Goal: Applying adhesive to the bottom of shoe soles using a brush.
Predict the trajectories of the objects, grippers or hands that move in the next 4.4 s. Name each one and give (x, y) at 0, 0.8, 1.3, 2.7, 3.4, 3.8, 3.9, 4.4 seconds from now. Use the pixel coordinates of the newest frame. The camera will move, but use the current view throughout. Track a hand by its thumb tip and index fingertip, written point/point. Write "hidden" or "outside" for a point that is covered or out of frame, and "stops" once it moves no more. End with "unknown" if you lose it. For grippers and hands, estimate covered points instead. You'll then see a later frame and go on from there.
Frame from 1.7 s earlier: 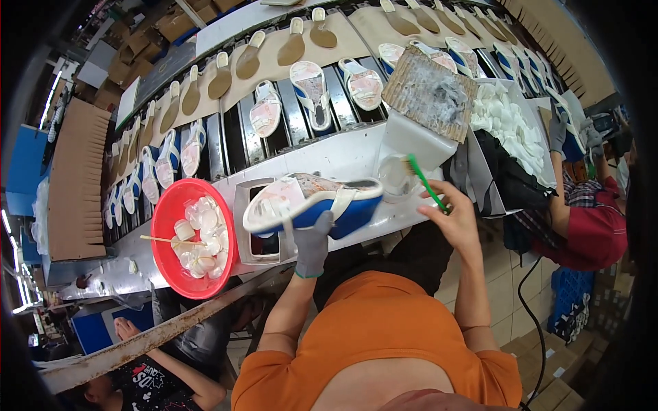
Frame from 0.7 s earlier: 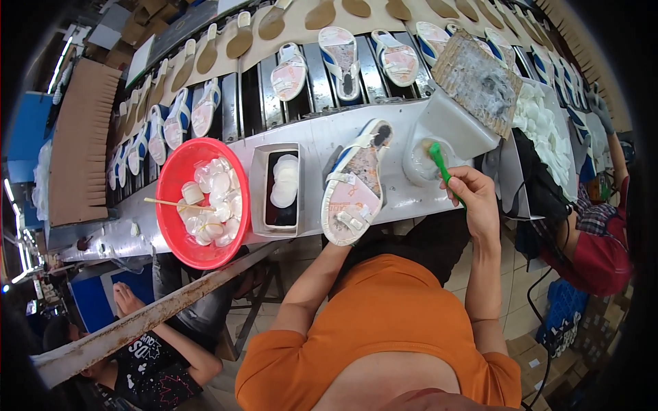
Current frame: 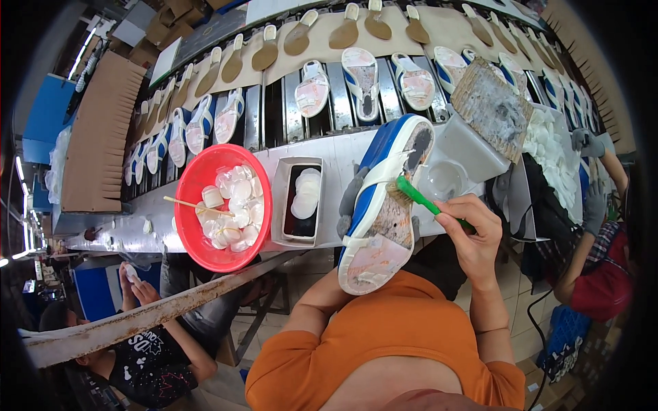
green toothbrush: (427, 201) (455, 145) (418, 215) (368, 236) (353, 251) (350, 262) (370, 219) (394, 198)
blue and white wedge sandal: (383, 206) (379, 204) (381, 200) (370, 199) (372, 205) (368, 199) (367, 194) (362, 170)
left hand: (393, 222)/(377, 196) (387, 230)/(375, 202) (387, 213)/(373, 187) (385, 212)/(375, 188) (394, 206)/(387, 183) (388, 210)/(383, 187) (386, 210)/(381, 187) (380, 203)/(374, 178)
right hand: (438, 217)/(438, 206) (465, 169)/(468, 160) (432, 229)/(435, 220) (401, 236)/(400, 228) (383, 249)/(384, 242) (385, 244)/(386, 238) (389, 237)/(391, 230) (402, 220)/(402, 214)

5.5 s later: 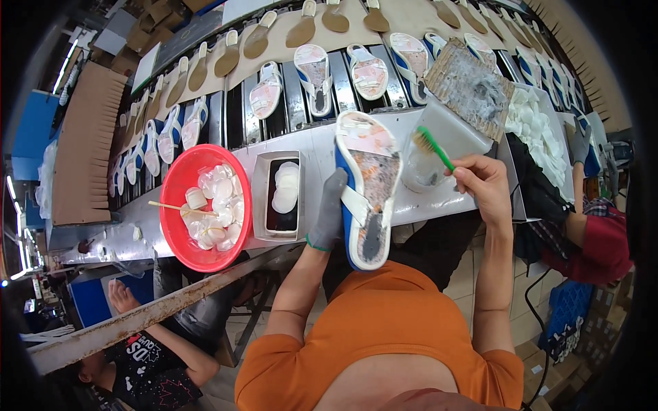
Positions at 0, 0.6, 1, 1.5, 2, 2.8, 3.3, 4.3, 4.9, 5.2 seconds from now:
green toothbrush: (440, 154) (412, 136) (426, 168) (418, 211) (408, 234) (410, 208) (407, 227) (378, 198) (407, 161) (402, 200)
blue and white wedge sandal: (367, 188) (394, 193) (392, 195) (380, 187) (367, 178) (368, 177) (370, 179) (391, 214) (349, 170) (358, 172)
left hand: (339, 168)/(366, 160) (376, 192)/(384, 173) (369, 186)/(384, 173) (351, 173)/(370, 166) (338, 164)/(358, 155) (343, 160)/(358, 153) (344, 155)/(362, 154) (383, 186)/(399, 184) (311, 168)/(332, 148) (326, 174)/(344, 147)
right hand: (455, 171)/(448, 168) (435, 151)/(438, 151) (444, 171)/(450, 165) (441, 212)/(447, 202) (431, 230)/(432, 222) (430, 206)/(434, 198) (428, 225)/(433, 212) (402, 181)/(405, 167) (427, 169)/(433, 161) (427, 190)/(436, 182)

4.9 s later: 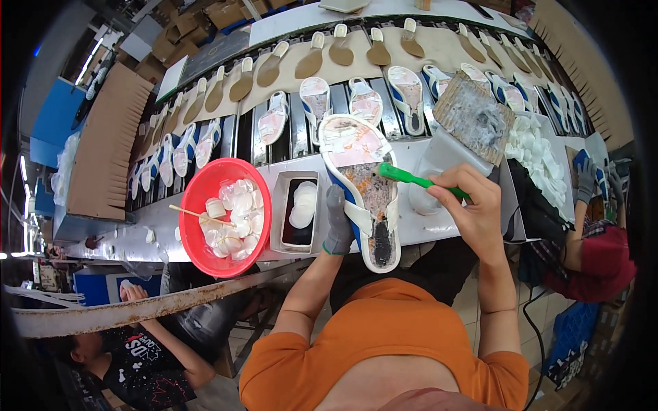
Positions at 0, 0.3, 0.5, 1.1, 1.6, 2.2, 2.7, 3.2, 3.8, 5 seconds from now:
green toothbrush: (415, 180) (410, 214) (420, 156) (558, 129) (538, 125) (563, 118) (562, 130) (528, 142) (496, 131) (403, 196)
blue and white wedge sandal: (364, 190) (372, 192) (387, 202) (333, 195) (335, 199) (334, 200) (343, 196) (343, 199) (372, 191) (380, 181)
white shank insert strip: hidden hidden hidden hidden hidden hidden hidden hidden (468, 168) (419, 256)
left hand: (330, 186)/(349, 170) (344, 191)/(360, 169) (361, 208)/(378, 182) (305, 192)/(321, 176) (307, 193)/(319, 171) (306, 194)/(329, 174) (309, 188)/(359, 184) (314, 187)/(348, 181) (371, 178)/(396, 162) (360, 182)/(375, 172)
right hand: (432, 186)/(438, 180) (432, 205)/(440, 199) (438, 169)/(445, 166) (534, 148)/(541, 145) (532, 145)/(537, 139) (552, 130)/(557, 137) (553, 142)/(553, 149) (514, 154)/(511, 160) (470, 150)/(470, 154) (422, 239)/(422, 224)

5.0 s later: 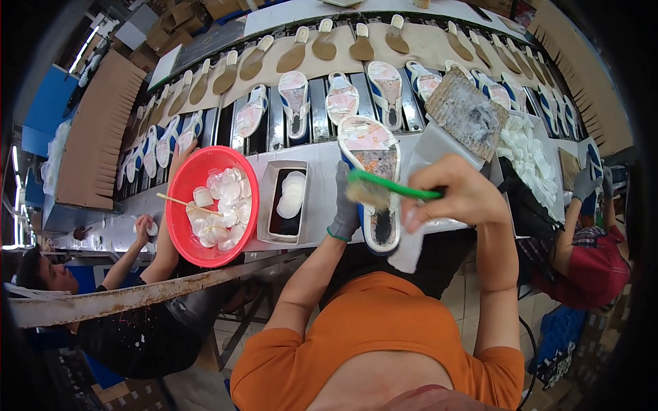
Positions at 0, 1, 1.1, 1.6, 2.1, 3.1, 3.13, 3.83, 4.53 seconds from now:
green toothbrush: (395, 186) (395, 250) (402, 206) (431, 90) (440, 176) (435, 195) (435, 197) (276, 118) (247, 128)
blue and white wedge sandal: (371, 175) (355, 182) (355, 180) (320, 149) (216, 108) (216, 113) (220, 115) (209, 122) (200, 126)
white shank insert strip: (408, 247) (372, 193) (373, 192) (337, 145) (214, 93) hidden hidden hidden hidden
left hand: (351, 174)/(366, 165) (326, 163)/(349, 150) (327, 161)/(350, 148) (290, 132)/(311, 119) (204, 106)/(203, 103) (194, 99)/(202, 89) (195, 98)/(203, 88) (198, 119)/(214, 122) (205, 104)/(215, 123)
right hand: (412, 229)/(412, 215) (420, 237)/(418, 226) (421, 214)/(420, 204) (441, 123)/(440, 112) (458, 192)/(462, 185) (449, 209)/(452, 204) (448, 209)/(451, 204) (293, 124)/(290, 122) (263, 129)/(259, 126)

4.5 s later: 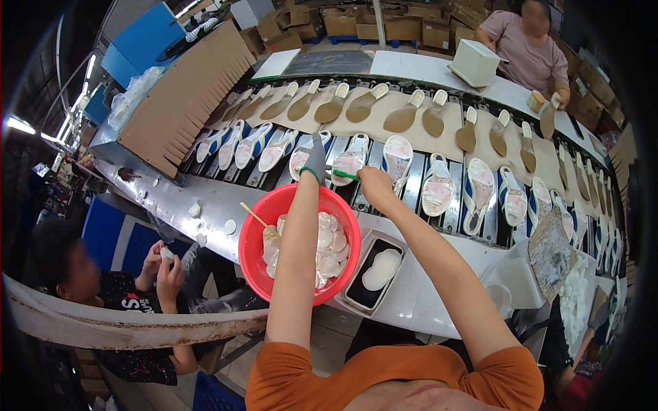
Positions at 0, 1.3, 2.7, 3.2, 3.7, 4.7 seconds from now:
green toothbrush: (347, 175) (440, 207) (494, 312) (489, 312) (451, 328) (475, 288)
blue and white wedge sandal: (396, 164) (390, 153) (419, 299) (425, 315) (428, 317) hidden
left hand: (315, 132)/(314, 153) (406, 166)/(368, 134) (436, 308)/(432, 277) (435, 328)/(431, 297) (438, 324)/(433, 295) unknown
right hand: (364, 183)/(360, 178) (451, 221)/(452, 217) (498, 328)/(502, 325) (491, 329)/(492, 324) (458, 338)/(459, 331) (478, 300)/(481, 297)

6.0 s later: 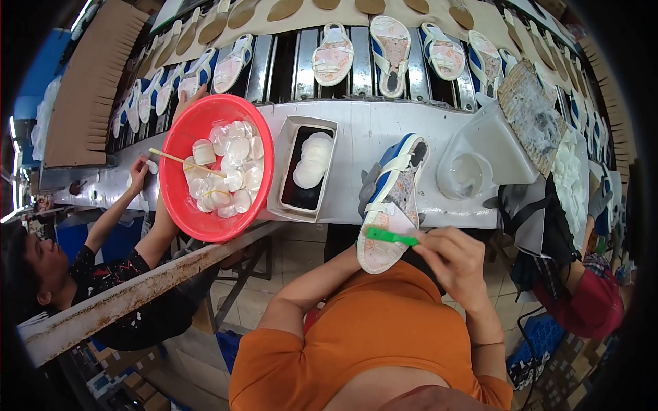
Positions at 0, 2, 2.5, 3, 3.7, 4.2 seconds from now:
green toothbrush: (396, 237) (386, 211) (477, 189) (470, 214) (483, 150) (481, 186)
blue and white wedge sandal: hidden (378, 144) (368, 149) (384, 173) (446, 195) (439, 198)
right hand: (422, 245)/(423, 236) (410, 225)/(409, 215) (484, 204)/(490, 201) (485, 229)/(484, 226) (500, 172)/(502, 166) (498, 197)/(504, 184)

